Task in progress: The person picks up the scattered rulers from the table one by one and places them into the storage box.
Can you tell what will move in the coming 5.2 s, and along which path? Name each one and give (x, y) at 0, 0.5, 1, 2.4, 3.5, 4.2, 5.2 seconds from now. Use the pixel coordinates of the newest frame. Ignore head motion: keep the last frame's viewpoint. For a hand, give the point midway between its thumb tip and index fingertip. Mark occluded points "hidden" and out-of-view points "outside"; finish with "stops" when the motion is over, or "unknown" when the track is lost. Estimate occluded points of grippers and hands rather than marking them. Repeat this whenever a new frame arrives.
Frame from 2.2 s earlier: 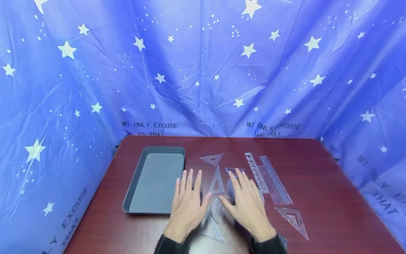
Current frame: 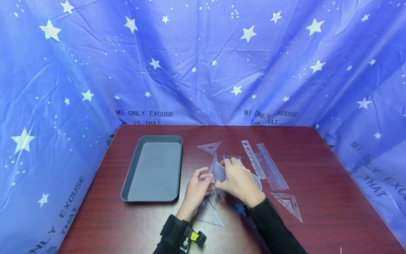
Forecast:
clear bluish protractor: (219, 171) (216, 177) (218, 179) (160, 176) hidden (158, 178) (158, 178)
frosted clear protractor: (256, 183) (256, 183) (256, 183) (256, 183) (256, 183) (243, 176) (231, 179)
left hand: (213, 173) (218, 174) (217, 175) (160, 166) (181, 155) (214, 174) (225, 175)
right hand: (222, 175) (220, 178) (218, 179) (251, 176) (249, 176) (250, 180) (231, 177)

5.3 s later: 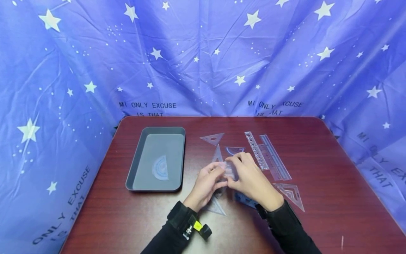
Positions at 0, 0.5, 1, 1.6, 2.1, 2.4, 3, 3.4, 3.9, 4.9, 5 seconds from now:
frosted clear protractor: (226, 170) (223, 169) (214, 162) (169, 153) (163, 160) (165, 160) (161, 161) stops
left hand: (229, 167) (227, 168) (213, 157) (168, 147) (159, 152) (163, 146) (190, 142) (209, 152) (221, 164) (219, 171) (219, 172)
right hand: (232, 169) (228, 167) (233, 164) (250, 176) (254, 182) (255, 181) (250, 179) (245, 169) (237, 152) (238, 155) (238, 156)

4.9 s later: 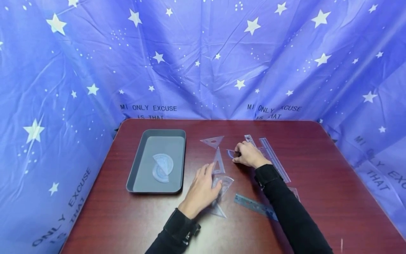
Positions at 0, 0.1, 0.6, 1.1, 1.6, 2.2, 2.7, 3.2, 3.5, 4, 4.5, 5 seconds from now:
small blue-edged protractor: (233, 154) (233, 154) (233, 157) (226, 161) (218, 169) (215, 168) (185, 158) (169, 161) (172, 161) stops
left hand: (220, 173) (220, 173) (216, 169) (216, 163) (217, 166) (212, 165) (184, 157) (161, 160) (159, 159) (171, 151) (194, 158) (210, 168)
right hand: (238, 157) (238, 158) (239, 160) (230, 163) (219, 171) (222, 171) (235, 174) (242, 174) (244, 174) (244, 173) (239, 172) (226, 182)

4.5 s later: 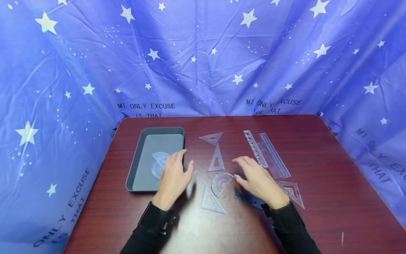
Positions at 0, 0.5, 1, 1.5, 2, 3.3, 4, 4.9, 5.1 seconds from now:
transparent protractor with arc cutout: (220, 183) (220, 183) (218, 184) (218, 185) (220, 186) (217, 177) (212, 169) (171, 159) (169, 159)
left hand: (192, 156) (208, 165) (211, 169) (211, 171) (212, 171) (214, 168) (210, 168) (165, 155) (159, 157)
right hand: (238, 169) (225, 179) (222, 183) (223, 184) (227, 186) (226, 177) (214, 170) (229, 172) (234, 174)

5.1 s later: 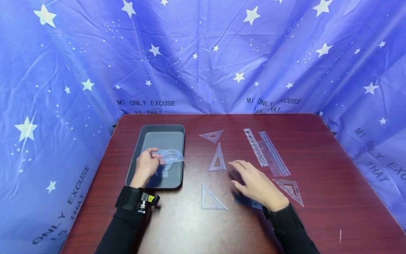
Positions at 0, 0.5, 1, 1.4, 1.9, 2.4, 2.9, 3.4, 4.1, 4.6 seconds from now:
transparent protractor with arc cutout: (169, 157) (162, 159) stops
clear isosceles set square: (211, 200) (211, 200) (211, 200) (211, 200) (211, 200) (207, 199) (205, 199) (210, 197) (220, 182) (214, 174)
left hand: (159, 154) (153, 155) (167, 148) (201, 159) (212, 169) (210, 167) (209, 167) (204, 166) (207, 169) (212, 173)
right hand: (234, 172) (239, 173) (243, 171) (239, 177) (213, 198) (212, 198) (210, 196) (219, 201) (230, 181) (222, 178)

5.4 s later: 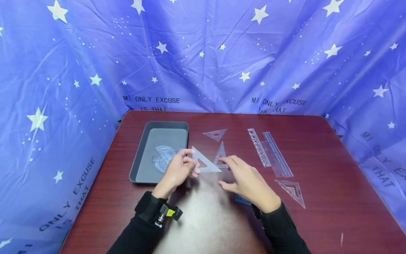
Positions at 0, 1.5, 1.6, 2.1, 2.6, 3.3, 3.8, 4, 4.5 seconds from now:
clear isosceles set square: (203, 162) (164, 156) (164, 156) hidden hidden (163, 155) stops
clear narrow set square: (221, 156) (221, 156) (221, 156) (221, 156) (221, 156) (221, 156) (219, 160) (219, 161) (217, 163)
left hand: (197, 158) (156, 147) (157, 149) (167, 140) (190, 146) (206, 160) (208, 165) (207, 166) (208, 168)
right hand: (222, 172) (236, 174) (236, 174) (237, 172) (235, 169) (230, 158) (226, 160) stops

